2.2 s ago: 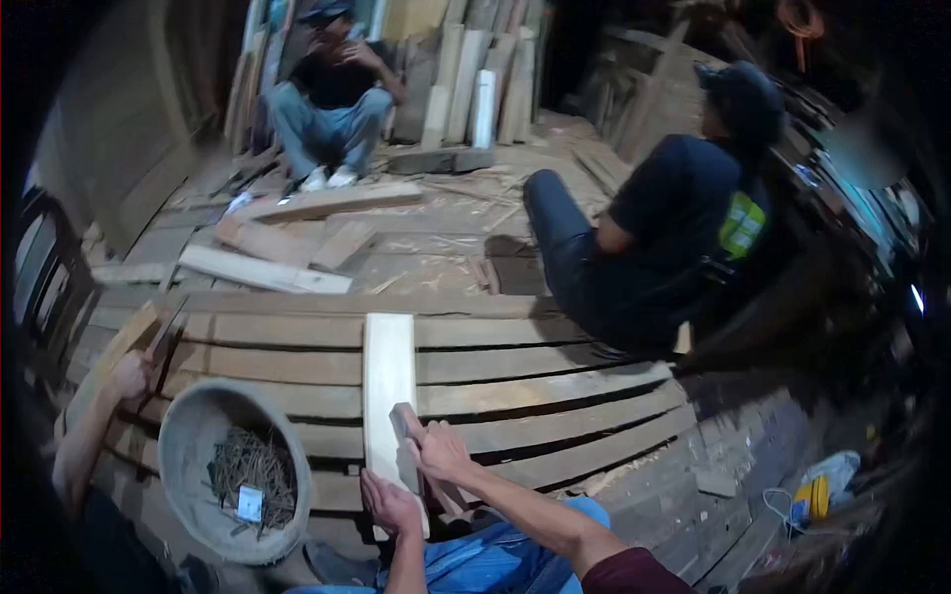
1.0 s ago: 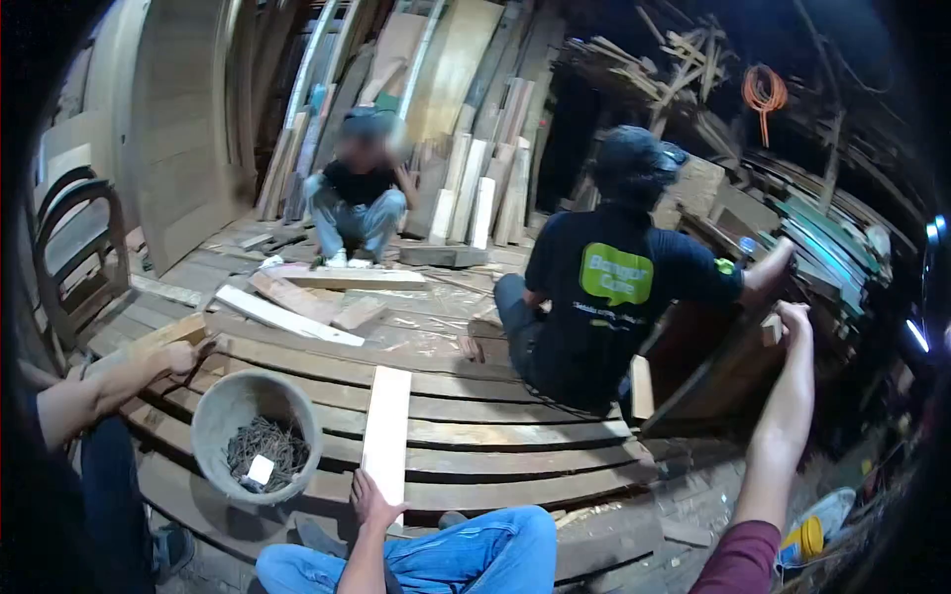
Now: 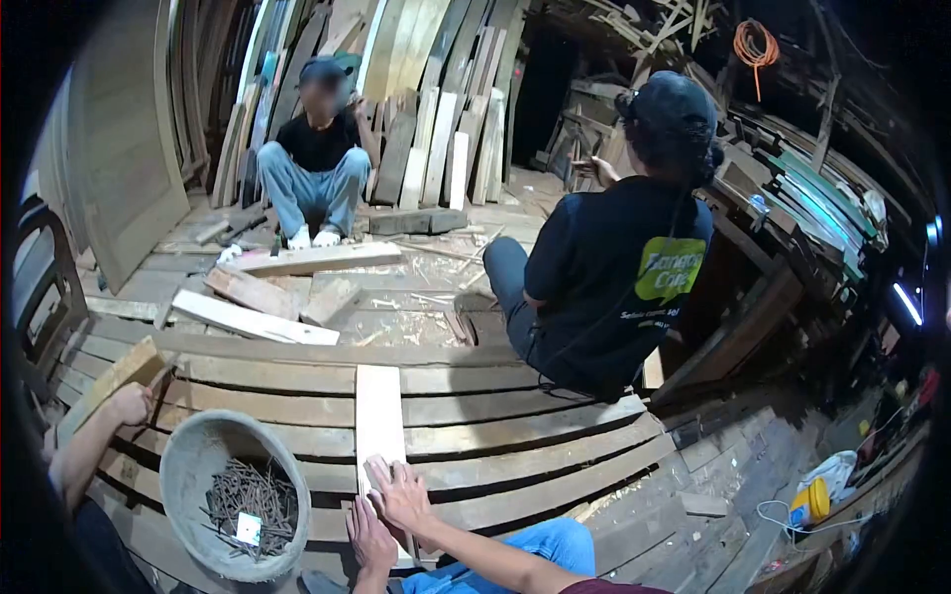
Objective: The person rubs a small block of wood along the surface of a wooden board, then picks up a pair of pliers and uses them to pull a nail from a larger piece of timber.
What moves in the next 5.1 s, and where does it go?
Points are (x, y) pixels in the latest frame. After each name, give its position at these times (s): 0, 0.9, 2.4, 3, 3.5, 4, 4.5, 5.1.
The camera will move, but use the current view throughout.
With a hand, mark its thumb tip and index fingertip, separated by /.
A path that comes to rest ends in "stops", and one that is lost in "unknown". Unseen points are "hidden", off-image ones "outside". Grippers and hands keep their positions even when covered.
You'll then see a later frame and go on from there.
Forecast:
small brown wooden block: (395, 512) (390, 480) (381, 474) (383, 434) (389, 462) (385, 461) (380, 412) (380, 427)
right hand: (374, 491)/(374, 461) (374, 461)/(382, 427) (364, 452)/(373, 420) (366, 410)/(379, 382) (373, 437)/(385, 408) (370, 441)/(381, 411) (366, 385)/(381, 359) (367, 402)/(379, 374)

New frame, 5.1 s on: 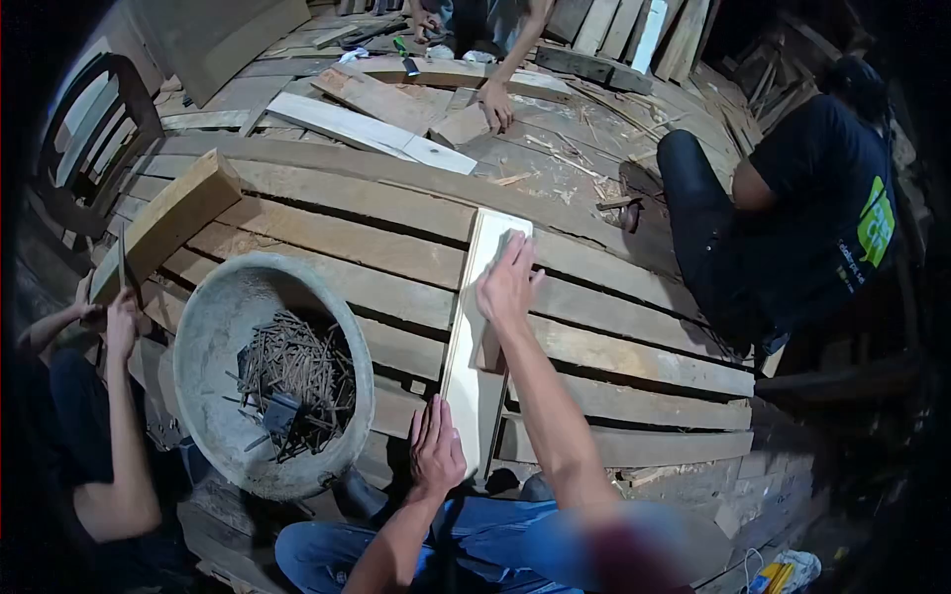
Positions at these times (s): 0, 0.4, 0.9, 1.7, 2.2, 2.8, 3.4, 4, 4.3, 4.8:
small brown wooden block: (498, 304) (493, 353) (497, 295) (479, 349) (480, 315) (485, 302) (493, 282) (502, 269) (494, 327) (486, 283)
right hand: (492, 266)/(521, 234) (482, 318)/(508, 279) (486, 262)/(514, 229) (467, 317)/(497, 279) (470, 282)/(499, 248) (477, 269)/(503, 231) (484, 244)/(509, 208) (489, 232)/(508, 193) (476, 296)/(488, 251) (471, 243)/(487, 203)

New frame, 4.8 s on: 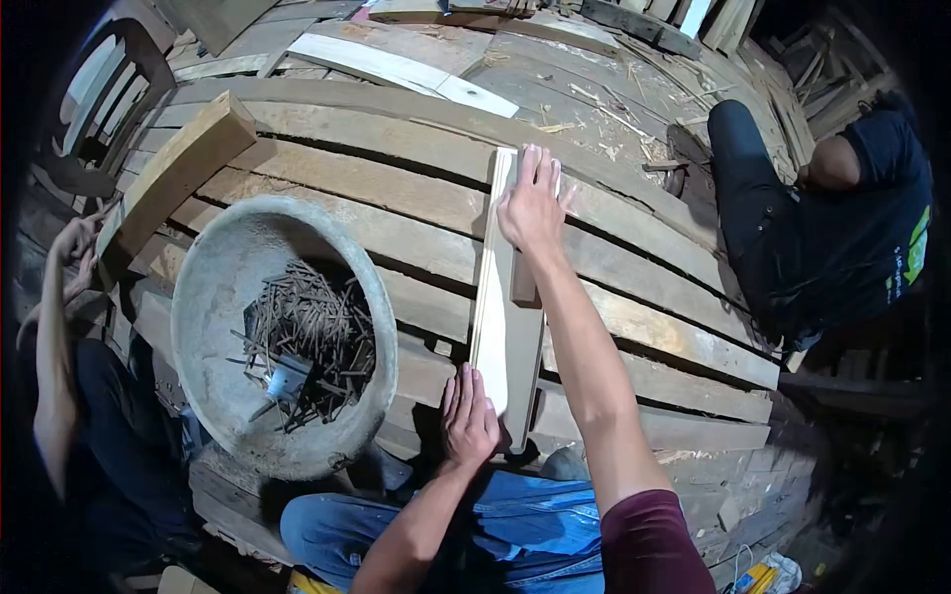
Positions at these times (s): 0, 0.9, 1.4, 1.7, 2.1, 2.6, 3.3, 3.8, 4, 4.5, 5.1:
small brown wooden block: (528, 238) (515, 249) (523, 343) (569, 388) (580, 392) (584, 369) (577, 363) (574, 368) stops
left hand: (485, 400)/(476, 371) (483, 400)/(474, 372) (490, 406)/(476, 372) (500, 422)/(479, 378) (476, 448)/(456, 412) (464, 434)/(446, 403) (485, 434)/(470, 394) (324, 352)/(335, 342) (375, 356)/(357, 350) (313, 365)/(321, 356) (267, 338)/(248, 321)
right hand: (514, 192)/(534, 149) (494, 205)/(512, 159) (508, 307)/(538, 264) (567, 356)/(591, 318) (589, 366)/(636, 339) (548, 387)/(589, 343) (539, 392)/(561, 361) (535, 391)/(561, 357) (536, 391)/(564, 360) (536, 383)/(563, 354) (540, 390)/(565, 359)

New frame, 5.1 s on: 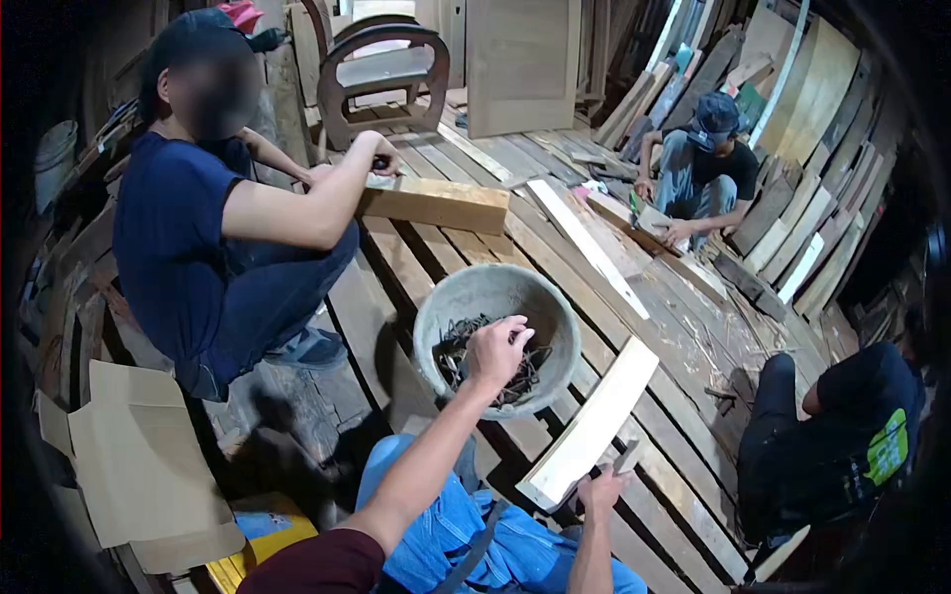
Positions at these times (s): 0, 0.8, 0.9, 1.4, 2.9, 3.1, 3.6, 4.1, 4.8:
small brown wooden block: (612, 472) (618, 470) (618, 470) (604, 475) (625, 465) (617, 476) (636, 453) (626, 445) (609, 443)
left hand: (531, 332)/(522, 319) (515, 377)/(514, 371) (517, 372)/(516, 368) (526, 361)/(522, 361) (548, 498)/(566, 451) (548, 495)/(567, 449) (548, 495)/(567, 450) (555, 492)/(567, 444) (561, 497)/(567, 440)
right hand: (587, 478)/(610, 468) (591, 476)/(613, 463) (591, 476)/(612, 464) (585, 466)/(613, 452) (608, 459)/(644, 459) (610, 476)/(631, 480) (634, 450)/(627, 453) (630, 446)/(619, 445) (598, 445)/(611, 446)

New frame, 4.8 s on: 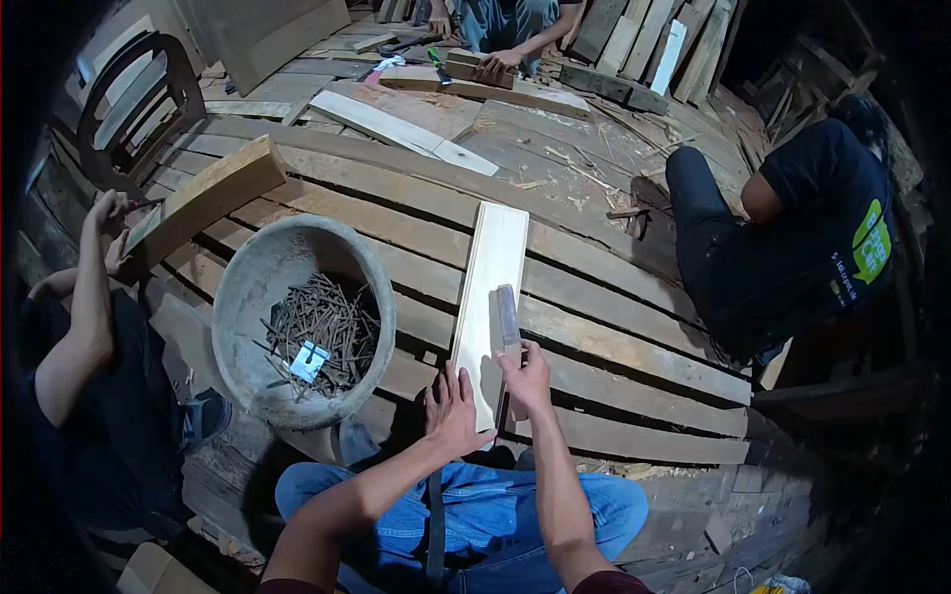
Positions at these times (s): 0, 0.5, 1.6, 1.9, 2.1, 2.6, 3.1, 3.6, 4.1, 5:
small brown wooden block: (511, 345) (507, 343) (546, 340) stops
right hand: (498, 356)/(518, 344) (494, 360)/(518, 341) (522, 355)/(565, 332) (523, 354)/(570, 338) (525, 352)/(569, 337) (523, 353)/(563, 339) stops

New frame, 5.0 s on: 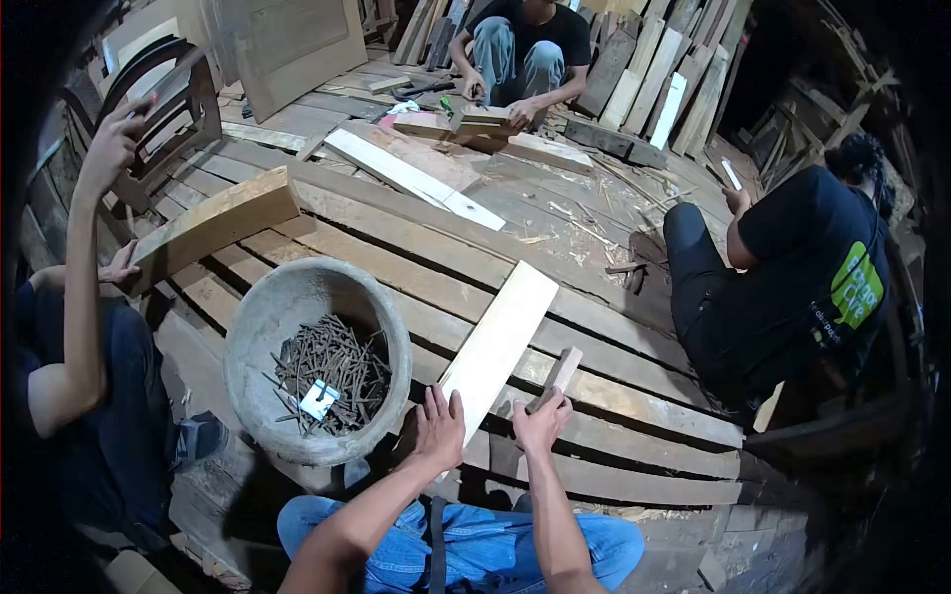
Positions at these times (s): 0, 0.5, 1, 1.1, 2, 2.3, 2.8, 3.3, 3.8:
small brown wooden block: (551, 392) (553, 392) (527, 417) stops
black pliers with orange bands: hidden (488, 118) (488, 118) (488, 118) (497, 133) (499, 124) (503, 123) (570, 363) (573, 520)
thick short piece of timber: (487, 122) (487, 122) (487, 122) (487, 122) (462, 138) (462, 125) (454, 118) (542, 392) (574, 528)
right hand: (518, 403)/(559, 388) (520, 404)/(559, 389) (511, 254)/(554, 233) (499, 219)/(543, 195) (500, 149)/(515, 157) (502, 135)/(511, 146) (517, 140)/(518, 154) (593, 384)/(590, 394) (612, 515)/(602, 476)

